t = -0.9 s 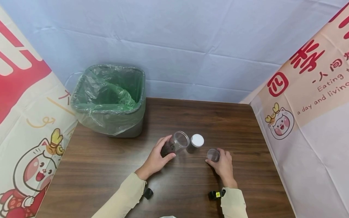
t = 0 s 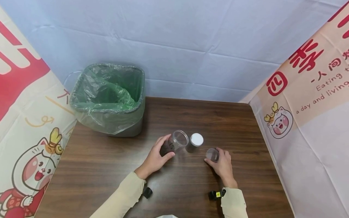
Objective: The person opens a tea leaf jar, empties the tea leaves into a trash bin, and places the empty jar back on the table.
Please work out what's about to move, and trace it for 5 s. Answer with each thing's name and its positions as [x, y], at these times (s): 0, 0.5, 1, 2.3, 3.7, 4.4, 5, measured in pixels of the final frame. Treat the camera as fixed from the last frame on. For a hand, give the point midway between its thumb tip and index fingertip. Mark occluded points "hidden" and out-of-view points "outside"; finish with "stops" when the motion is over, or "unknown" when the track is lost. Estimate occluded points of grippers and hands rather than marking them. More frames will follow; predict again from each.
large clear plastic jar: [174, 142] [172, 141] [166, 140] [113, 136] [64, 142] [38, 131] [48, 101]
left hand: [177, 144] [175, 143] [168, 142] [118, 135] [70, 141] [44, 128] [56, 101]
right hand: [215, 154] [220, 150] [227, 140] [197, 110] [144, 104] stops

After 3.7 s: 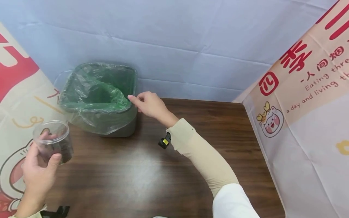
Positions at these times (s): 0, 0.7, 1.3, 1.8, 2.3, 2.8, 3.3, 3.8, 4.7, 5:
large clear plastic jar: [53, 143] [25, 132] [36, 101] [59, 88] [76, 81] [77, 80] [78, 81] [82, 80] [83, 81] [84, 81]
left hand: [59, 142] [31, 129] [44, 101] [62, 86] [77, 79] [80, 79] [82, 81] stops

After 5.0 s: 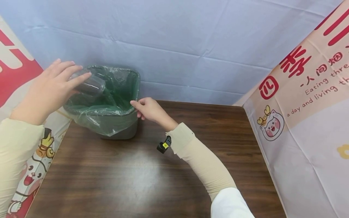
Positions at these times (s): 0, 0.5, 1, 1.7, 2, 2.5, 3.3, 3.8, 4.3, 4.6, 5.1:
large clear plastic jar: [88, 84] [88, 84] [93, 85] [93, 87] [90, 85] [80, 81] [80, 82] [81, 81] [81, 81] [76, 80] [74, 78]
left hand: [88, 82] [88, 83] [89, 81] [90, 83] [86, 80] [77, 78] [75, 79] [77, 79] [77, 79] [73, 79] [73, 74]

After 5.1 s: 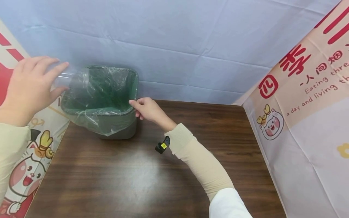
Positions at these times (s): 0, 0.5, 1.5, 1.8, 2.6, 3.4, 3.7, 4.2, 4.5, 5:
large clear plastic jar: [71, 79] [68, 78] [39, 99] [34, 113] [67, 140] [91, 147] stops
left hand: [70, 75] [69, 73] [48, 99] [45, 110] [75, 139] [96, 148] stops

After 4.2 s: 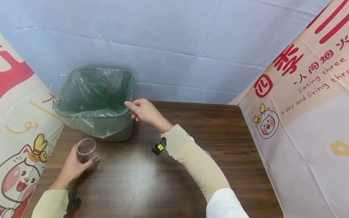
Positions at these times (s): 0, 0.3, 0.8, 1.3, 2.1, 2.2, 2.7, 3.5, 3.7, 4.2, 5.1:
left hand: [94, 150] [94, 150] [94, 150] [89, 147] [73, 146] [72, 146] [86, 146] [151, 144] [157, 144] [174, 142] [191, 143]
right hand: [133, 109] [134, 109] [133, 109] [134, 109] [144, 107] [147, 108] [168, 117] [201, 127] [203, 128] [207, 131] [209, 133]

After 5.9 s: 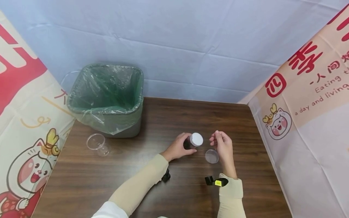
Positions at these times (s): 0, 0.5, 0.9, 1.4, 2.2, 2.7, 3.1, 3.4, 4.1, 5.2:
right hand: [218, 134] [218, 134] [216, 134] [209, 133] [201, 135] [199, 135] [200, 134] [202, 134] [202, 134] [205, 136]

